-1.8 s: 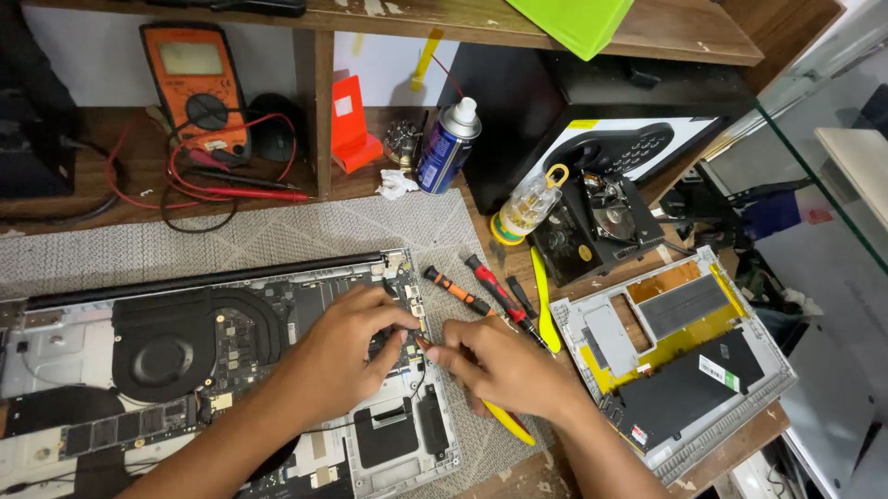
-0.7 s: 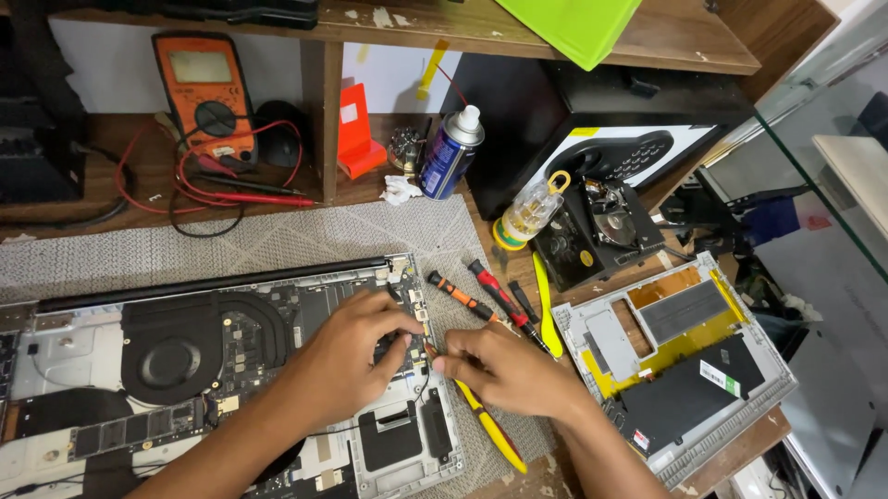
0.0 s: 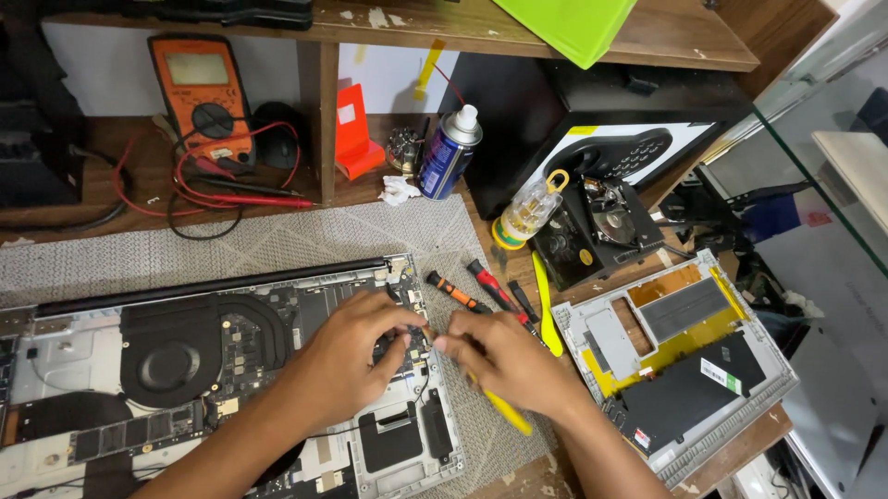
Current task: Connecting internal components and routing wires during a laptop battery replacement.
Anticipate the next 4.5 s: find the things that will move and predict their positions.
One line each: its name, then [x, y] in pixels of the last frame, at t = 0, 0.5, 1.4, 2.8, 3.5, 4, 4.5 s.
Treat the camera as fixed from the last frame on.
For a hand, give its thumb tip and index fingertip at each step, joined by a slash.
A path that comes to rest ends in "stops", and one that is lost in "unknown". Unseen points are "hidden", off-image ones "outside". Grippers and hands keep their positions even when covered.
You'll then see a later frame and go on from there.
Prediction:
yellow-handled pliers: [483, 390] [474, 340] stops
right hand: [440, 348]/[458, 369] [436, 348]/[438, 349] [432, 352]/[436, 348] [433, 359]/[439, 361] [436, 346]/[445, 350] [435, 354]/[448, 357] [439, 354]/[452, 360]

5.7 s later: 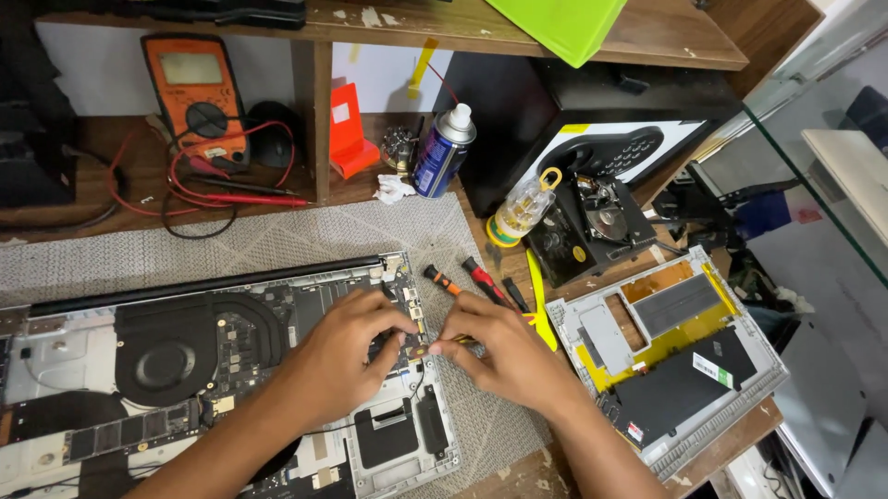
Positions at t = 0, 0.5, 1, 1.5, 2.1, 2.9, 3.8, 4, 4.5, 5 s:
yellow-handled pliers: [473, 337] [467, 345] [461, 354] [463, 350] [463, 350] [463, 350] [467, 352] [464, 360] stops
left hand: [401, 341]/[411, 336] [401, 341]/[414, 335] [400, 348]/[406, 348] [400, 349]/[405, 348] [409, 380]/[411, 377] [406, 388]/[404, 378] [406, 390]/[404, 378] [407, 388]/[397, 380] [408, 385]/[398, 382] [402, 393]/[401, 376]
right hand: [431, 354]/[441, 357] [441, 332]/[447, 332] [433, 359]/[434, 354] [429, 371]/[431, 370] [428, 375]/[429, 372] [428, 369]/[429, 369] [434, 371]/[427, 371] [430, 381]/[427, 375] [434, 377]/[427, 370] [436, 370]/[438, 369]

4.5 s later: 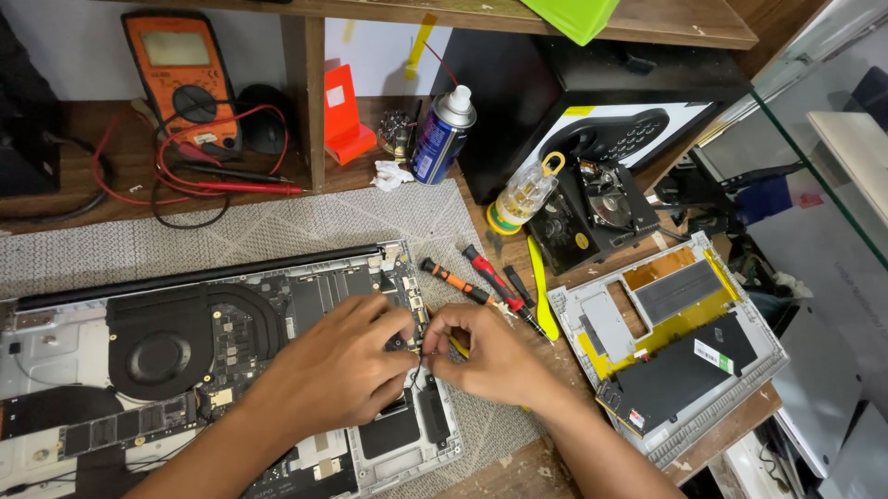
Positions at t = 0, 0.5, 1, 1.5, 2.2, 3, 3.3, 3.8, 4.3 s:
left hand: [409, 376]/[398, 373] [402, 383]/[401, 367] [408, 367]/[417, 344] [405, 379]/[411, 368] [409, 368]/[403, 365] [402, 377]/[401, 367] [404, 378]/[413, 361] [409, 374]/[410, 362] [407, 383]/[407, 372]

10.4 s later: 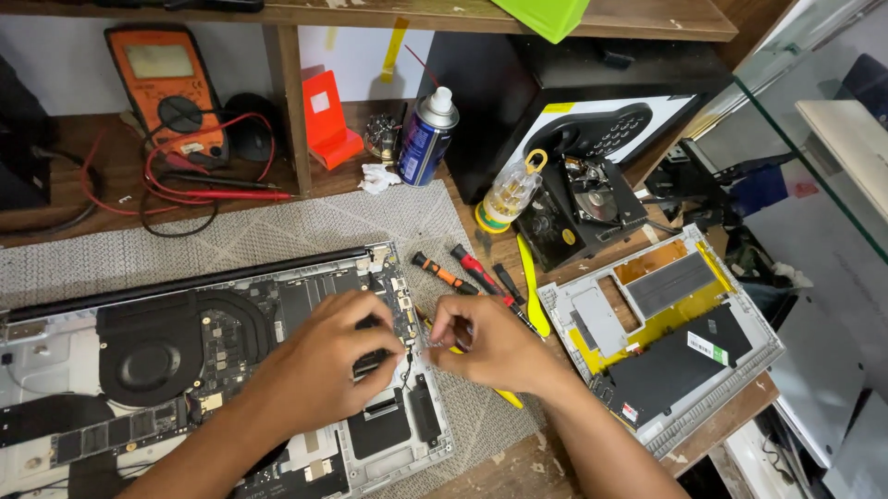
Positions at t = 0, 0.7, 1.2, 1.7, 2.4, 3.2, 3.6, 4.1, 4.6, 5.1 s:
left hand: [397, 366]/[399, 362] [391, 354]/[393, 352] [393, 348]/[387, 350] [392, 357]/[389, 355] [407, 389]/[386, 375] [408, 389]/[394, 357] [408, 387]/[393, 358] [410, 387]/[396, 354] [407, 378]/[396, 340] [402, 358]/[398, 339]
right hand: [428, 362]/[438, 354] [443, 354]/[432, 361] [436, 375]/[441, 380] [439, 373]/[447, 377] [432, 379]/[448, 380] [435, 374]/[452, 375] [433, 375]/[452, 372] [433, 346]/[447, 347] stops

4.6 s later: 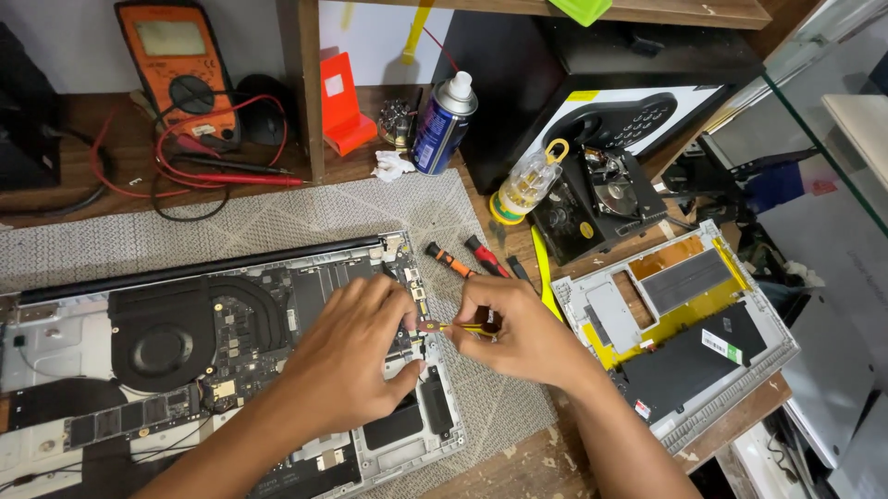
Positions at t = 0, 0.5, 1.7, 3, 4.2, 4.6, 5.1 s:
yellow-handled pliers: [479, 328] [480, 328] [476, 352] [481, 364] [512, 381] [509, 402] [509, 402]
left hand: [419, 368]/[408, 330] [415, 348]/[411, 329] [419, 374]/[414, 320] [431, 394]/[422, 327] [405, 315]/[395, 334] [344, 429]/[350, 389] [350, 376]/[361, 358]
right hand: [450, 336]/[464, 340] [449, 334]/[467, 337] [448, 364]/[465, 361] [456, 379]/[470, 374] [473, 359]/[475, 349] [450, 372]/[443, 369] [403, 388]/[389, 373]

